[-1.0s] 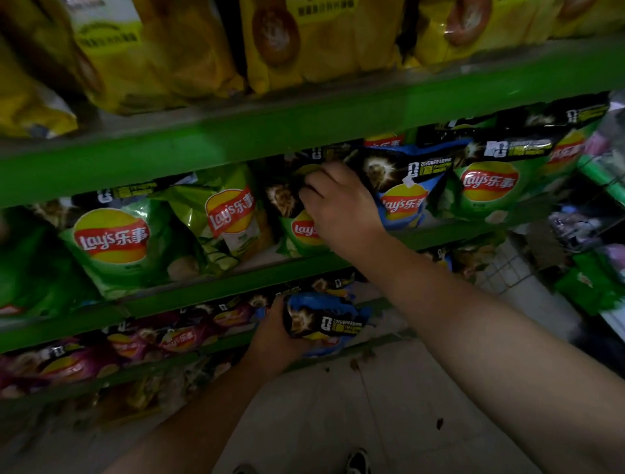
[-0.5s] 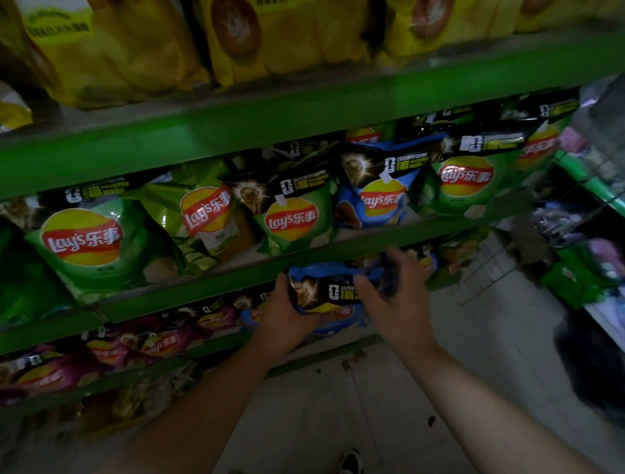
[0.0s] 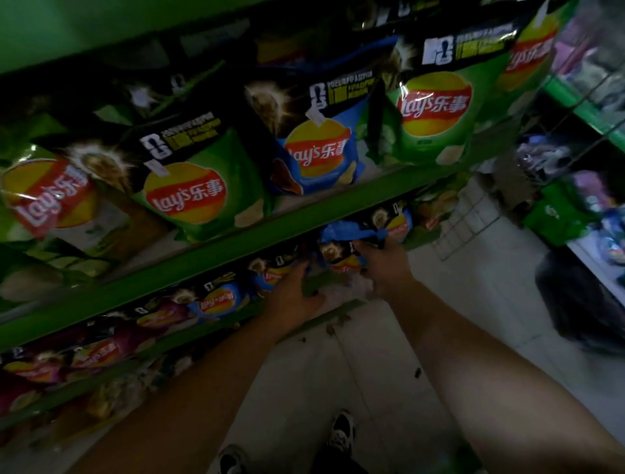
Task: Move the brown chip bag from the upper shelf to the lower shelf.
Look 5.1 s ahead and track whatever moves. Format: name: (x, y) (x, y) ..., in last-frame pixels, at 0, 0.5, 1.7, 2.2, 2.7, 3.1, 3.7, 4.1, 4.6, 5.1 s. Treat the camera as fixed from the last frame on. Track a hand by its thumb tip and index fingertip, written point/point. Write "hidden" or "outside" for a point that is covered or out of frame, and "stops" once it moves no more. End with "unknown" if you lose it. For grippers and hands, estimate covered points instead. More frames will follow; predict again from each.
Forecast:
blue and black Lay's chip bag: (347, 249) (330, 248) (332, 253) stops
blue and black Lay's chip bag: (317, 132) (317, 132) (328, 187) (365, 276) (396, 270) (432, 202) (413, 209) (415, 213) (411, 278) (407, 340)
light green and white Lay's chip bag: (436, 205) (436, 205) (436, 205) (436, 210) (483, 248) (500, 314) (472, 288) (478, 267) (481, 260) (334, 129)
left hand: (330, 293)/(311, 255) (328, 257)/(325, 236) (384, 191)/(314, 144) (397, 274)/(353, 234) (428, 271)/(403, 231) (475, 201)/(422, 192) (443, 208)/(409, 210) (467, 218)/(460, 238) (501, 263)/(493, 214) (331, 160)/(280, 110)
right hand: (356, 239)/(361, 235) (331, 232)/(340, 231) (467, 109)/(466, 100) (443, 173)/(463, 197) (478, 261)/(482, 249) (500, 328)/(509, 309) (475, 303)/(487, 282) (479, 290)/(505, 253) (532, 249)/(487, 235) (343, 131)/(360, 90)

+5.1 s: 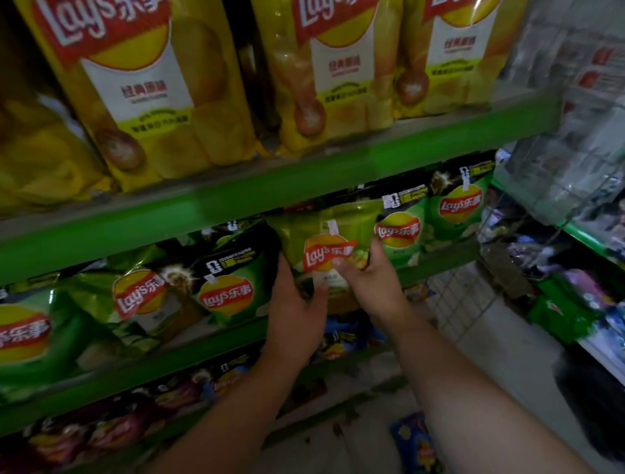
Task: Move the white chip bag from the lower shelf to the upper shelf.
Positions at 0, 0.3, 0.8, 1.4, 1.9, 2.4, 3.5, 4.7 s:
blue and black Lay's chip bag: (418, 447) (418, 447) (418, 447) (418, 447) (425, 423) (432, 398) (428, 296) (419, 297)
light green and white Lay's chip bag: (329, 249) (309, 246) (307, 265) stops
left hand: (324, 275)/(292, 242) (320, 291)/(299, 243) (355, 335)/(356, 318) (412, 410)/(405, 394) (408, 389)/(409, 377) (417, 377)/(419, 363) (421, 303)/(405, 289) (397, 329)/(418, 290)
right hand: (332, 256)/(342, 232) (314, 237)/(320, 219) (393, 319)/(390, 313) (440, 439)/(463, 445) unknown

